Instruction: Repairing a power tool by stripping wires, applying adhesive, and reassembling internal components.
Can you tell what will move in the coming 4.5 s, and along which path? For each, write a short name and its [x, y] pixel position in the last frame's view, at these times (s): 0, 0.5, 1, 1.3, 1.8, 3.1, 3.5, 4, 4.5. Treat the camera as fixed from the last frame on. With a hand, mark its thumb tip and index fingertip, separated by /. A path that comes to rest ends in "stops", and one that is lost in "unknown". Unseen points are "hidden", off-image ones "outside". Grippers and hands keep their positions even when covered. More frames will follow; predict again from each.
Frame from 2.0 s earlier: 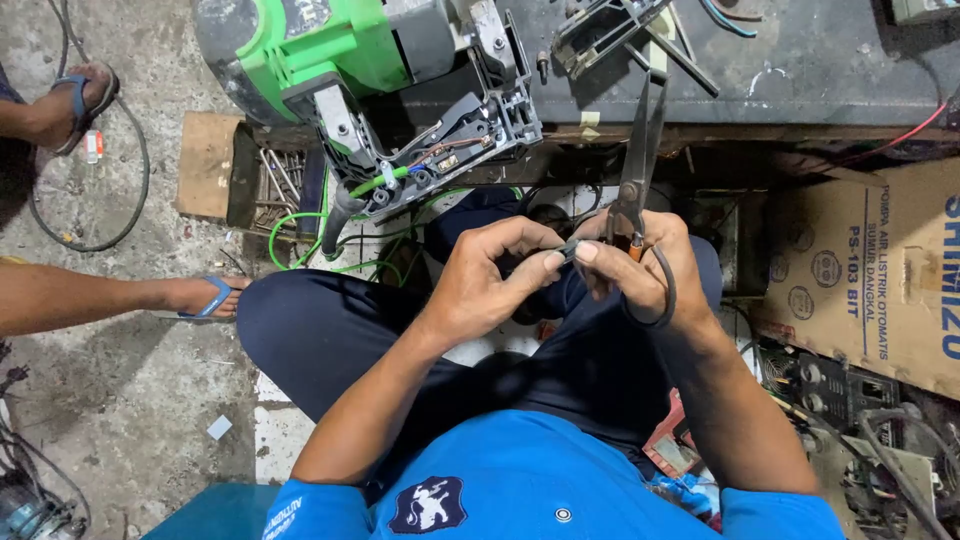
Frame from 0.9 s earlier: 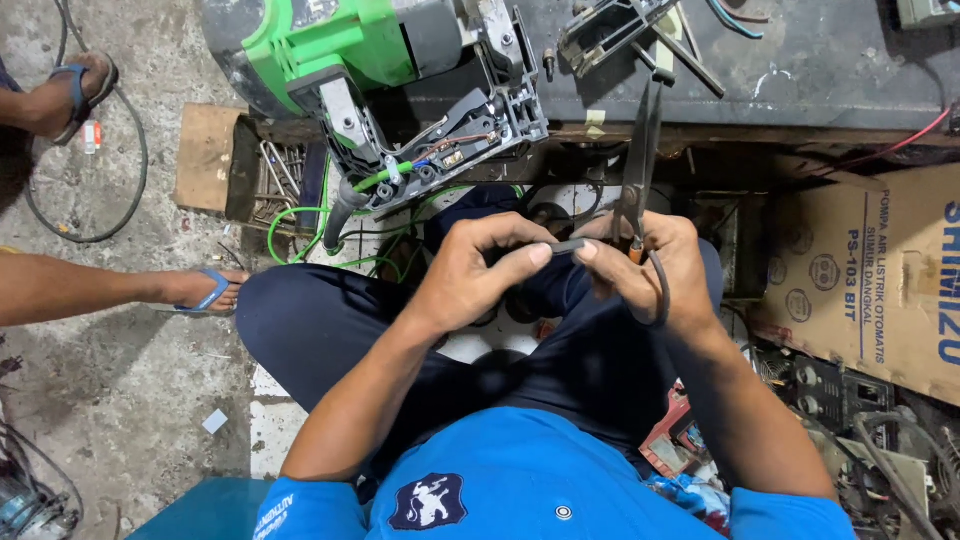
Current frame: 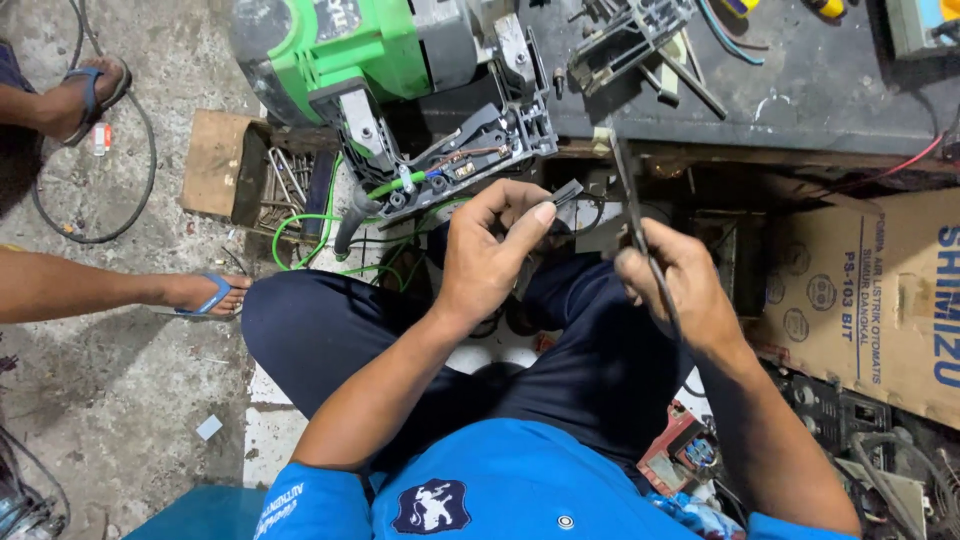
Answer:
orange-handled metal scissors: [642, 243] [648, 253] [675, 222] [685, 205] [681, 188] [696, 173] [690, 174] [727, 122] [652, 62]
small dark grey plastic piece: [564, 193] [613, 170] [637, 150] [635, 141] [635, 131] [643, 118] [640, 116] [617, 163] hidden
left hand: [549, 206]/[552, 197] [597, 185]/[597, 169] [625, 167]/[620, 157] [630, 160]/[622, 152] [633, 146]/[623, 141] [637, 130]/[626, 128] [634, 128]/[626, 125] [613, 174]/[615, 161] [596, 248]/[590, 234]
right hand: [612, 252]/[618, 271] [611, 271]/[656, 268] [641, 234]/[690, 251] [652, 227]/[704, 236] [642, 217]/[700, 219] [675, 195]/[717, 205] [679, 199]/[718, 207] [695, 161]/[738, 163] [645, 77]/[663, 75]

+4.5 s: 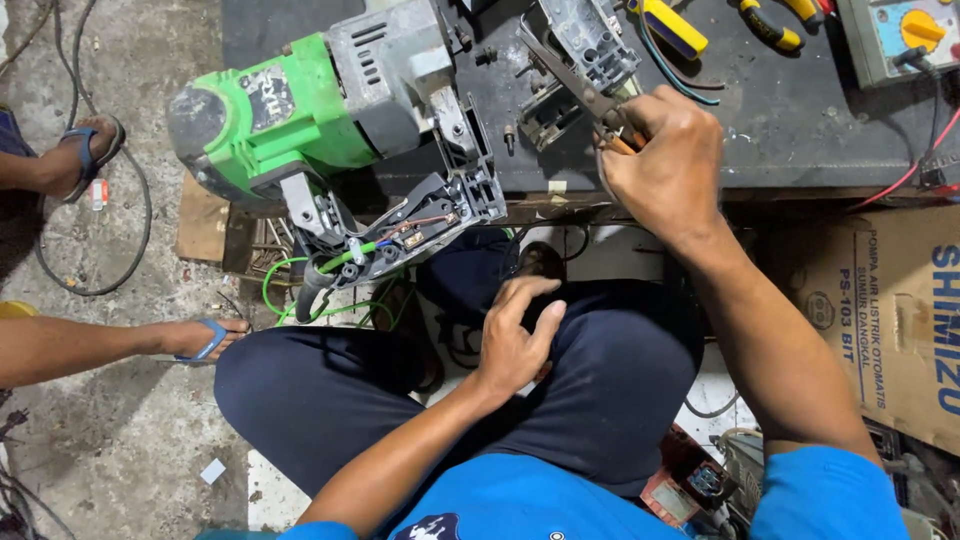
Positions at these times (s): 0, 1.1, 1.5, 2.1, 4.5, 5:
orange-handled metal scissors: [603, 114] [702, 171] [689, 232] [678, 246] [757, 139] [757, 139]
small dark grey plastic piece: hidden [644, 197] [626, 175] [631, 167] hidden hidden
left hand: [559, 304]/[556, 287] [639, 207]/[642, 177] [628, 184]/[620, 177] [629, 179]/[608, 149] [643, 159]/[651, 137] [650, 161]/[654, 141]
right hand: [598, 128]/[616, 126] [645, 200]/[652, 197] [653, 265]/[712, 248] [642, 253]/[687, 272] unknown

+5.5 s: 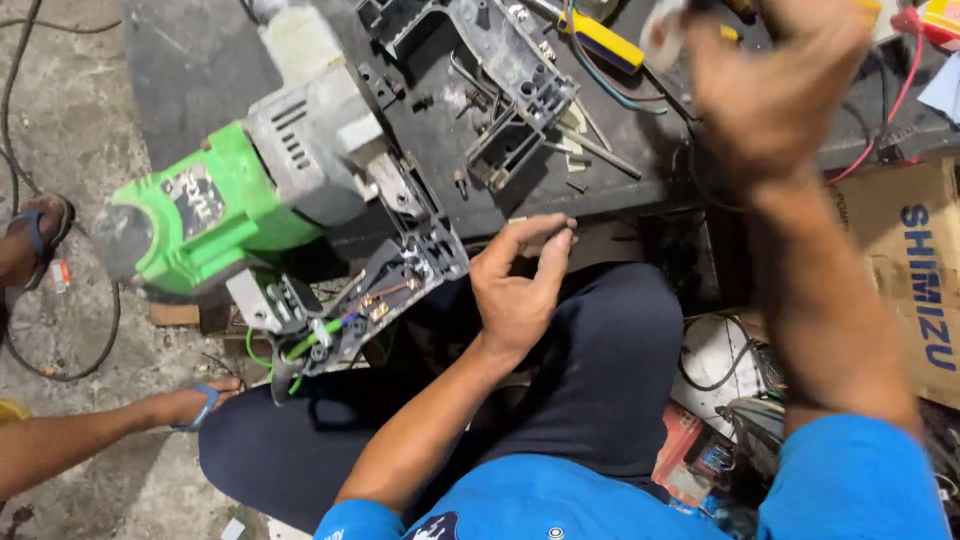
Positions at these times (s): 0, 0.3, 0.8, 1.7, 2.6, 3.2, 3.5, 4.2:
small dark grey plastic piece: hidden [568, 251] [563, 236] [562, 236] [584, 245] [588, 257] [595, 266] [568, 261]
white glue bottle: [665, 33] [645, 124] [654, 122] stops
left hand: [564, 235]/[563, 221] [557, 252]/[557, 240] [551, 237]/[554, 219] [555, 231]/[552, 210] [582, 250]/[577, 232] [589, 261]/[580, 234] [603, 277]/[590, 246] [566, 262]/[577, 247]
right hand: [693, 4]/[696, 11] [649, 120]/[668, 118] [628, 160]/[628, 148] [573, 238]/[572, 234] [593, 238]/[593, 242] [601, 253]/[593, 252] [623, 259]/[610, 263] [638, 138]/[706, 81]

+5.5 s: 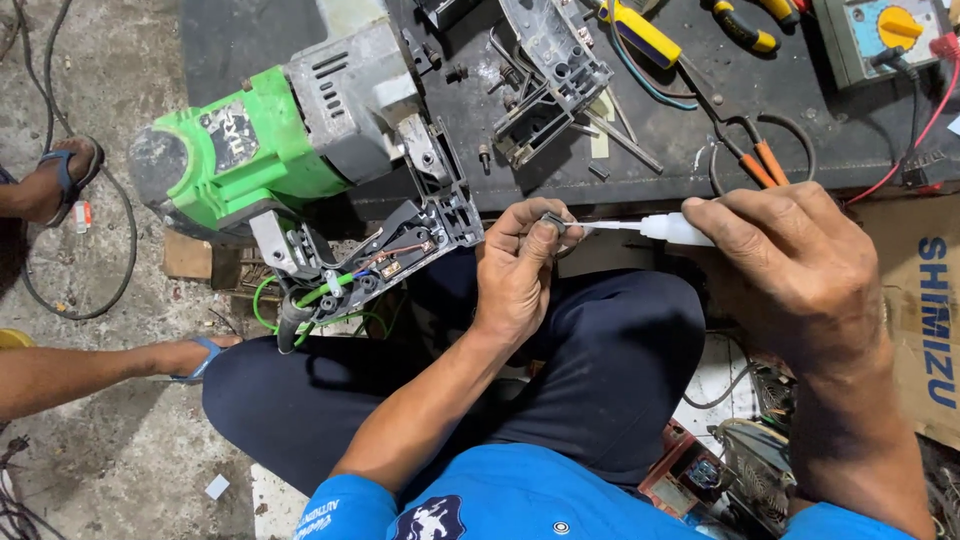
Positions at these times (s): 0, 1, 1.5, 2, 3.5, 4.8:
small dark grey plastic piece: [552, 222] [556, 221] [557, 222] [552, 221] [522, 266] [471, 298]
white glue bottle: [679, 228] [669, 233] [669, 235] [703, 213] [670, 124] [670, 124]
left hand: [552, 225]/[558, 210] [557, 224]/[561, 208] [557, 224]/[562, 210] [549, 224]/[556, 209] [513, 269]/[528, 255] [468, 292]/[479, 278]
right hand: [702, 220]/[691, 204] [704, 217]/[684, 214] [711, 223]/[682, 216] [729, 222]/[725, 187] [529, 282]/[545, 250] [459, 306]/[474, 296]

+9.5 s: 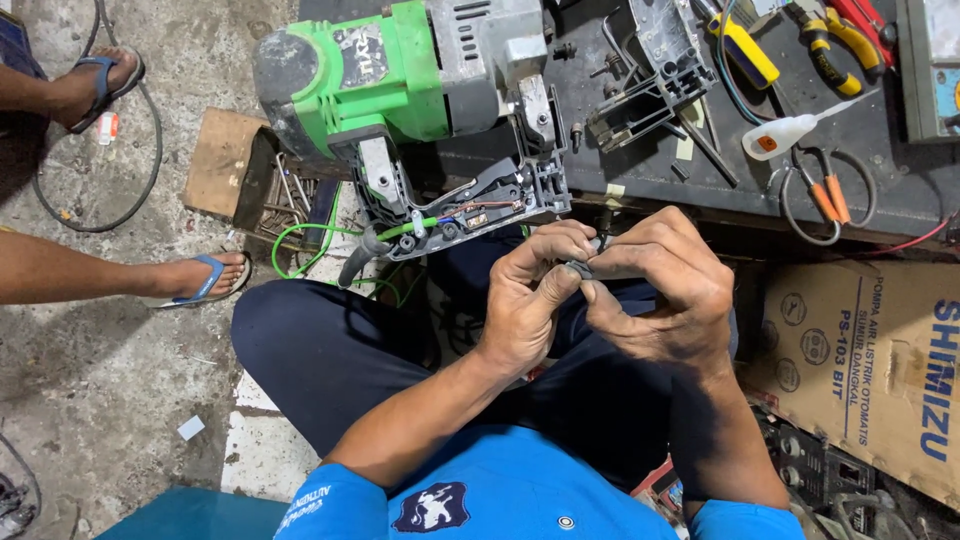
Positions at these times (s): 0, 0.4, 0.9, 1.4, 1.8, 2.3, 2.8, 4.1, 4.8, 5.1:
small dark grey plastic piece: [579, 268] [577, 271] [585, 272] [584, 275] [588, 269] [568, 268] [512, 253] [589, 110] [613, 101] [603, 99]
left hand: [574, 265]/[581, 257] [577, 267]/[579, 258] [582, 275]/[583, 258] [584, 276]/[585, 257] [585, 276]/[587, 254] [566, 286]/[561, 252] [386, 297]/[374, 285] [546, 283]/[527, 246] [551, 214]/[519, 179] [548, 213]/[510, 179]
right hand: [578, 266]/[585, 263] [579, 267]/[584, 262] [587, 264]/[589, 264] [589, 280]/[592, 256] [588, 271]/[592, 255] [567, 273]/[583, 260] [513, 255]/[529, 245] [590, 116]/[596, 93] [612, 109]/[615, 88] [600, 109]/[612, 89]

